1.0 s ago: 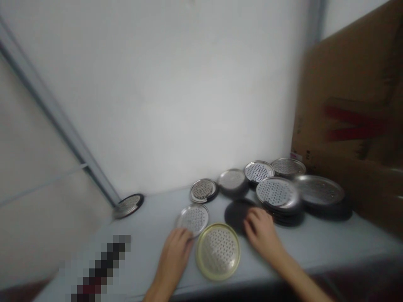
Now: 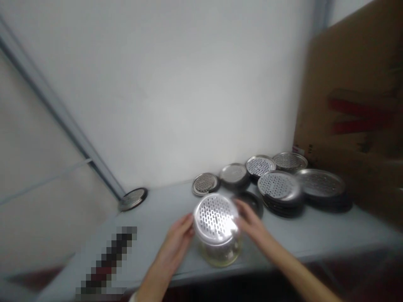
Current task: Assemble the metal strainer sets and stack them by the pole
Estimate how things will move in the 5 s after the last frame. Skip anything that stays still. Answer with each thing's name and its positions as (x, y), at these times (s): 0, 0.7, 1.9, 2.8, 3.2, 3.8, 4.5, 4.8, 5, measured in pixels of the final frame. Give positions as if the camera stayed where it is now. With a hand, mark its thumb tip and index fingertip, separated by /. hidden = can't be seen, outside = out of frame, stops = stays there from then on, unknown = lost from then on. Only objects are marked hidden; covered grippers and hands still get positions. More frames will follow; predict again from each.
perforated silver strainer lid: (216, 219) (218, 236) (215, 235) (214, 235) (215, 234) (216, 232) stops
black round strainer base: (249, 205) (249, 205) (249, 205) (249, 205) (243, 209) (242, 210) (238, 217) stops
left hand: (197, 217)/(199, 214) (198, 234)/(201, 226) (197, 237)/(201, 225) (196, 237)/(204, 227) (215, 258)/(209, 225) (215, 254)/(206, 223) (214, 249)/(207, 226) (213, 247)/(202, 224) (213, 249)/(204, 224)
right hand: (233, 217)/(233, 200) (229, 260)/(230, 216) (224, 260)/(223, 223) (250, 211)/(250, 206) (251, 212)/(251, 215) (256, 213)/(251, 211) (251, 215)/(244, 205) stops

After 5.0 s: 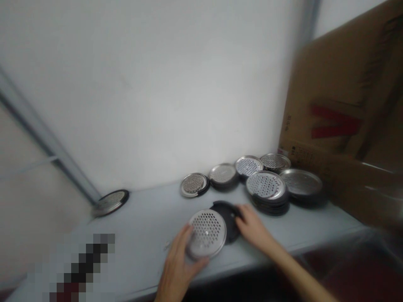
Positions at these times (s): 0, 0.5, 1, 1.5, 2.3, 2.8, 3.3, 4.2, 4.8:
perforated silver strainer lid: (207, 233) (207, 235) (209, 236) (209, 236) (214, 232) stops
black round strainer base: (227, 220) (225, 224) (225, 226) (227, 226) (231, 228) (232, 227) (231, 226) (230, 229) (230, 232)
left hand: (201, 254)/(192, 228) (204, 260)/(191, 226) (204, 261)/(193, 228) (203, 261)/(195, 228) (206, 257)/(200, 224) (208, 256)/(203, 224) (209, 255)/(203, 223) (205, 257)/(194, 230) (207, 260)/(198, 229)
right hand: (239, 218)/(232, 208) (235, 223)/(229, 213) (231, 237)/(225, 214) unknown

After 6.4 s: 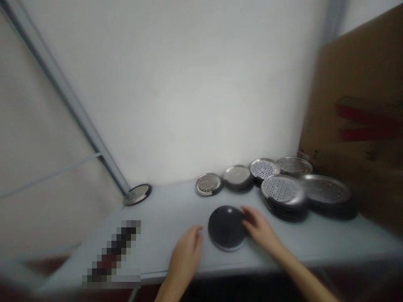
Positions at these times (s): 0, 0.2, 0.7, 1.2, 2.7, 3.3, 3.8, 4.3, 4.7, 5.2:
black round strainer base: (227, 227) (227, 227) (224, 215) stops
small metal ring hook: hidden hidden (198, 220) hidden (225, 231) (228, 221) (228, 221) (228, 220) (228, 220) (231, 216)
left hand: (199, 236)/(203, 231) (187, 232)/(190, 225) (195, 224)/(202, 223) (225, 216)/(224, 215) (224, 227)/(231, 231) (231, 226)/(229, 228) (232, 225)/(231, 229) (232, 229)/(232, 234) (231, 225)/(232, 232) (232, 225)/(236, 229)
right hand: (244, 222)/(240, 208) (245, 218)/(241, 210) (243, 209)/(241, 203) (219, 226)/(219, 219) (226, 231)/(229, 243) (226, 224)/(229, 230) (227, 217)/(231, 227) (230, 224)/(228, 228) (230, 222)/(229, 227) (232, 219)/(231, 223)

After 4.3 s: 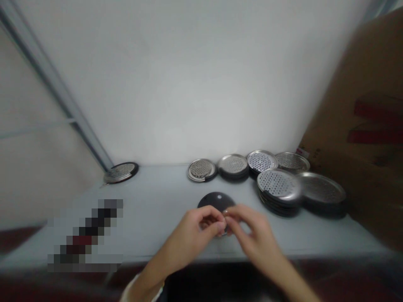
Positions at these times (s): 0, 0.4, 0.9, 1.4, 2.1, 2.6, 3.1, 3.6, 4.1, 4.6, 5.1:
left hand: (227, 224)/(226, 229) (227, 220)/(226, 227) (228, 219)/(231, 224) (229, 221)/(233, 226) (226, 217)/(229, 222) (221, 217)/(226, 221) (223, 221)/(224, 225) (223, 220)/(222, 227) (224, 222)/(221, 230) (225, 221)/(223, 228) (226, 221)/(229, 226)
right hand: (226, 218)/(222, 222) (225, 216)/(223, 221) (228, 213)/(226, 217) (228, 213)/(227, 216) (228, 211)/(228, 216) (231, 210)/(225, 211) (232, 218)/(220, 219) (233, 220)/(223, 224) (234, 219)/(223, 224) (233, 219)/(222, 226) (232, 215)/(223, 217)

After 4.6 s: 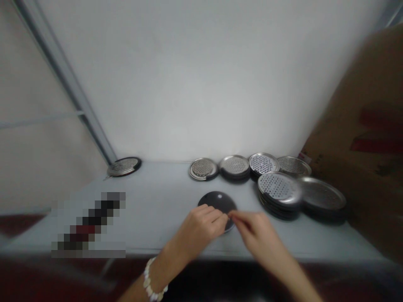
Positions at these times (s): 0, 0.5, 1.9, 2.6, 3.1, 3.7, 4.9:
right hand: (234, 218)/(223, 224) (234, 213)/(224, 215) (231, 220)/(219, 214) (229, 217)/(219, 215) (229, 218)/(219, 214) (227, 214)/(226, 226) (227, 216)/(229, 235)

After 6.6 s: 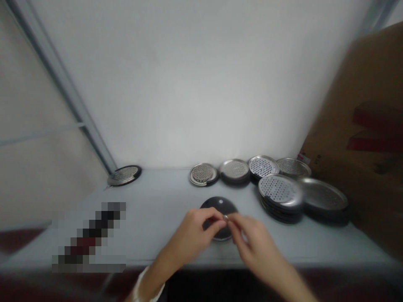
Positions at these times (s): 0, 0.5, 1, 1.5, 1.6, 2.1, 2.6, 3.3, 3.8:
small metal ring hook: (225, 218) (225, 221) (225, 220) (224, 222) (224, 221) (224, 222) (222, 222) (220, 224) (219, 226)
left hand: (226, 221)/(228, 227) (226, 223)/(227, 228) (225, 222)/(226, 227) (224, 227)/(225, 230) (224, 222)/(226, 227) (223, 225)/(225, 229) (222, 219)/(224, 222) (219, 223)/(220, 229) (215, 225)/(216, 229)
right hand: (229, 226)/(224, 232) (229, 226)/(228, 238) (230, 227)/(226, 236) (229, 226)/(226, 238) (229, 226)/(227, 239) (227, 227)/(227, 241) (224, 224)/(224, 239) (213, 230)/(215, 242) (220, 225)/(224, 239)

